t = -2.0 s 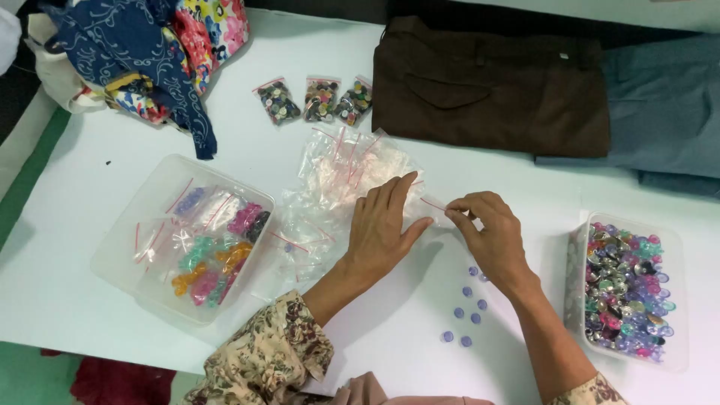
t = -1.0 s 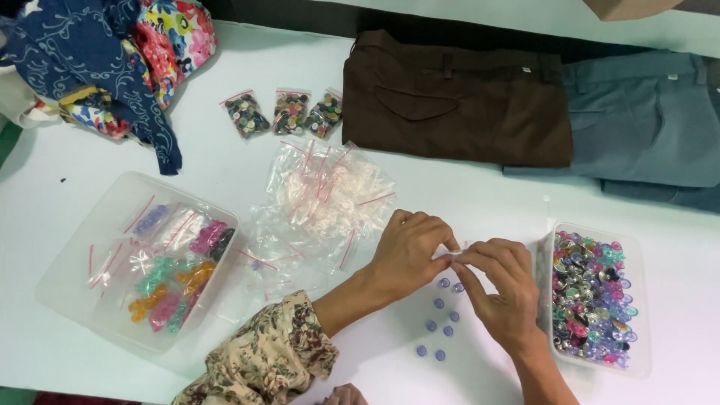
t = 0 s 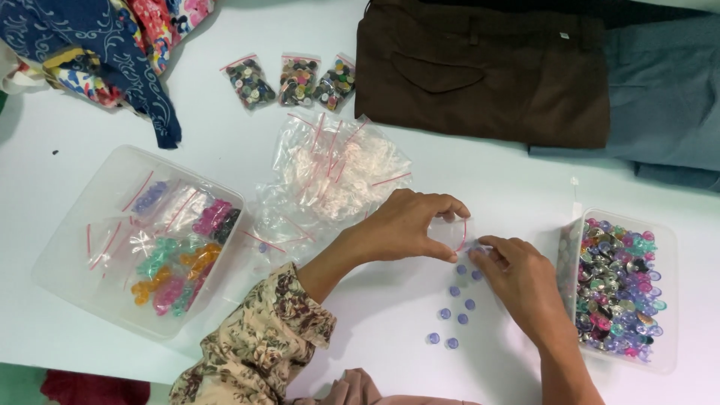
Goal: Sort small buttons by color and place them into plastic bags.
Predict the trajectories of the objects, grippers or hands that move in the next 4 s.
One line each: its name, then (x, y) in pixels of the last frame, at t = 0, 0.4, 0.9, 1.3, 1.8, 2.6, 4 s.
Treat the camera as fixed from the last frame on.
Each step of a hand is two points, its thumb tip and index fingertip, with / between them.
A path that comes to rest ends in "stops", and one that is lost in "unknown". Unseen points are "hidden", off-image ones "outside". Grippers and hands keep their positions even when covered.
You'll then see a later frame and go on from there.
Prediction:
small clear zip bag with red strip: (450, 233) (452, 238) (449, 241) (449, 241) (448, 239) (450, 249) (452, 259)
translucent purple button: (464, 252) (468, 243) (483, 240) hidden hidden hidden hidden
translucent purple button: (461, 269) (461, 269) (461, 269) (461, 269) (454, 270) (473, 254) hidden
translucent purple button: (476, 275) (476, 275) (476, 275) (476, 275) (477, 268) (480, 256) hidden
translucent purple button: (454, 290) (454, 290) (454, 290) (454, 290) (454, 290) (454, 290) (479, 277)
translucent purple button: (470, 304) (470, 304) (470, 304) (470, 304) (470, 304) (470, 304) (485, 278)
left hand: (457, 261)/(466, 219) (452, 267)/(464, 222) (455, 270)/(463, 227) (455, 268)/(462, 226) (452, 266)/(461, 224) (454, 275)/(464, 235) (451, 285)/(463, 246)
right hand: (475, 257)/(478, 243) (466, 255)/(472, 248) (481, 250)/(487, 236) (483, 259)/(483, 243) (453, 276)/(455, 265) (473, 269)/(476, 247) (477, 288)/(478, 272)

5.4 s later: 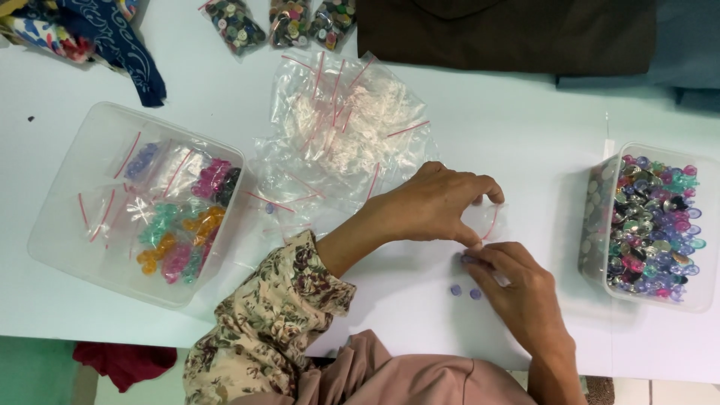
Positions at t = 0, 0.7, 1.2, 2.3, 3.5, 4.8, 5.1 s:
small clear zip bag with red strip: (484, 220) (483, 227) (486, 230) (488, 225) (511, 180) (523, 166) (518, 167)
translucent purple button: (456, 290) (456, 290) (440, 292) hidden hidden hidden hidden
translucent purple button: (475, 294) (475, 294) (449, 294) hidden hidden hidden hidden
left hand: (475, 249)/(495, 206) (477, 258)/(493, 211) (479, 258)/(496, 213) (486, 254)/(516, 212) (489, 204)/(493, 189) (498, 199)/(491, 186) (505, 189)/(492, 189)
right hand: (469, 269)/(471, 253) (508, 265)/(509, 248) (441, 297)/(441, 284) (504, 245)/(501, 222) (517, 185)/(530, 150) (520, 182)/(518, 188) (518, 179)/(513, 185)

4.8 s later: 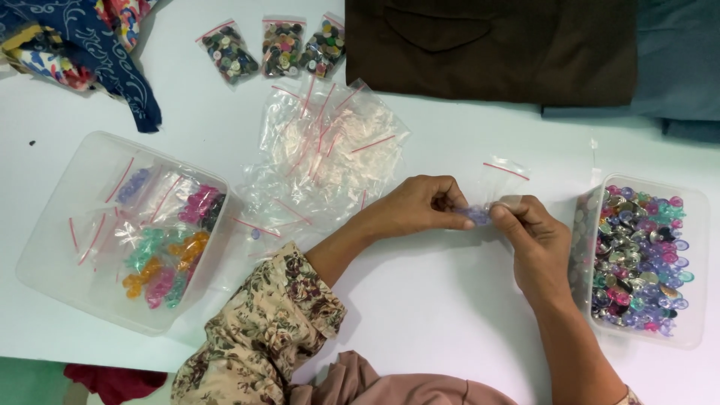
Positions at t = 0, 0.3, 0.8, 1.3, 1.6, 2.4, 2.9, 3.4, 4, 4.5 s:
left hand: (469, 226)/(464, 213) (475, 217)/(465, 216) (473, 206)/(470, 206) (473, 221)/(466, 209) (471, 217)/(471, 203) (477, 228)/(469, 217) (476, 214)/(473, 207) (476, 222)/(472, 210) (472, 205)/(465, 210) (476, 211)/(473, 201)
right hand: (493, 209)/(491, 214) (490, 206)/(485, 212) (487, 207)/(486, 208) (486, 207)/(483, 211) (480, 210)/(479, 213) (476, 215)/(482, 212) (496, 201)/(492, 209) (482, 208)/(484, 212) stops

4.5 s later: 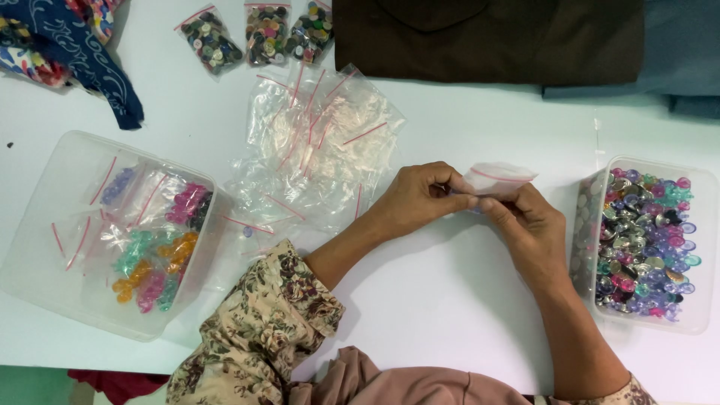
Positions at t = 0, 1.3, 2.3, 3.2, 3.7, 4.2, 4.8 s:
left hand: (475, 204)/(472, 193) (472, 200)/(464, 199) (474, 207)/(465, 204) (475, 205)/(468, 205) (474, 205)/(467, 205) (475, 202)/(468, 204) (479, 213)/(468, 211)
right hand: (480, 200)/(483, 200) (477, 203)/(479, 207) (482, 202)/(482, 212) (482, 194)/(479, 199) (486, 200)/(488, 198) (503, 190)/(496, 198) (499, 197)/(505, 203)

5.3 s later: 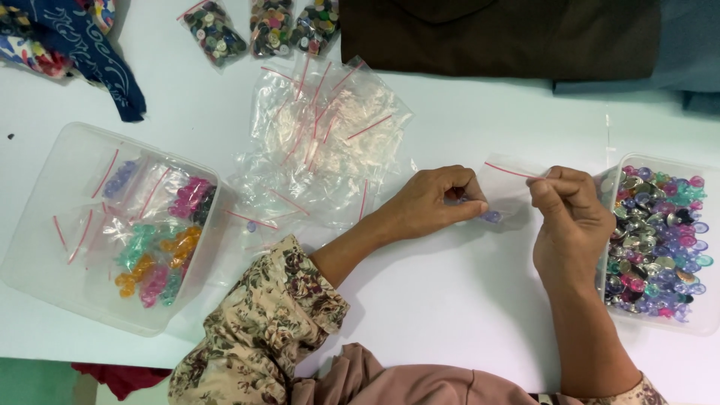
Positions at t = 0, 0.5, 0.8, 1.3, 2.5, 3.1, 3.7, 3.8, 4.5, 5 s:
small clear zip bag with red strip: (504, 191) (501, 187) (507, 182) (492, 195) (494, 195) (493, 203) (495, 204) (493, 204) (491, 193) (503, 190)
left hand: (483, 208)/(475, 211) (486, 205)/(477, 206) (485, 201)/(482, 195) (481, 202)/(475, 196) (482, 203)/(476, 196) (484, 210)/(479, 206) (481, 206)/(473, 205) (481, 205)/(475, 204) (483, 189)/(474, 189) (490, 202)/(478, 201)
right hand: (536, 186)/(541, 192) (512, 188)/(511, 181) (494, 192)/(493, 193) (476, 208)/(479, 209) (519, 196)/(519, 195) (472, 217)/(474, 206) (446, 225)/(449, 219) (445, 227)/(449, 220) (495, 194)/(477, 207) (501, 200)/(501, 192)

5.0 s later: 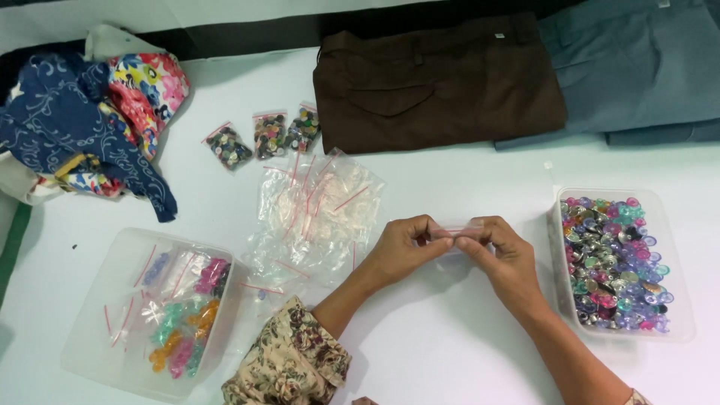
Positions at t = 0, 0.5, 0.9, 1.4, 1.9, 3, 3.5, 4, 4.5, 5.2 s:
small clear zip bag with red strip: (459, 233) (463, 239) (463, 238) (470, 242) (464, 243) (463, 241) (460, 244) (463, 245) (453, 242) (331, 253)
left hand: (450, 244)/(442, 244) (457, 250)/(451, 248) (454, 241)/(454, 235) (467, 248)/(464, 238) (457, 232)/(452, 227) (464, 244)/(461, 240) (459, 244)/(457, 240) (461, 244)/(457, 241) (441, 221)/(440, 223) (291, 249)/(285, 241)
right hand: (459, 241)/(459, 235) (473, 240)/(474, 236) (471, 242)/(472, 239) (448, 259)/(452, 240) (431, 259)/(433, 252) (476, 241)/(472, 234) (481, 241)/(476, 234) (472, 248)/(474, 234) (440, 264)/(441, 259) (359, 267)/(361, 227)

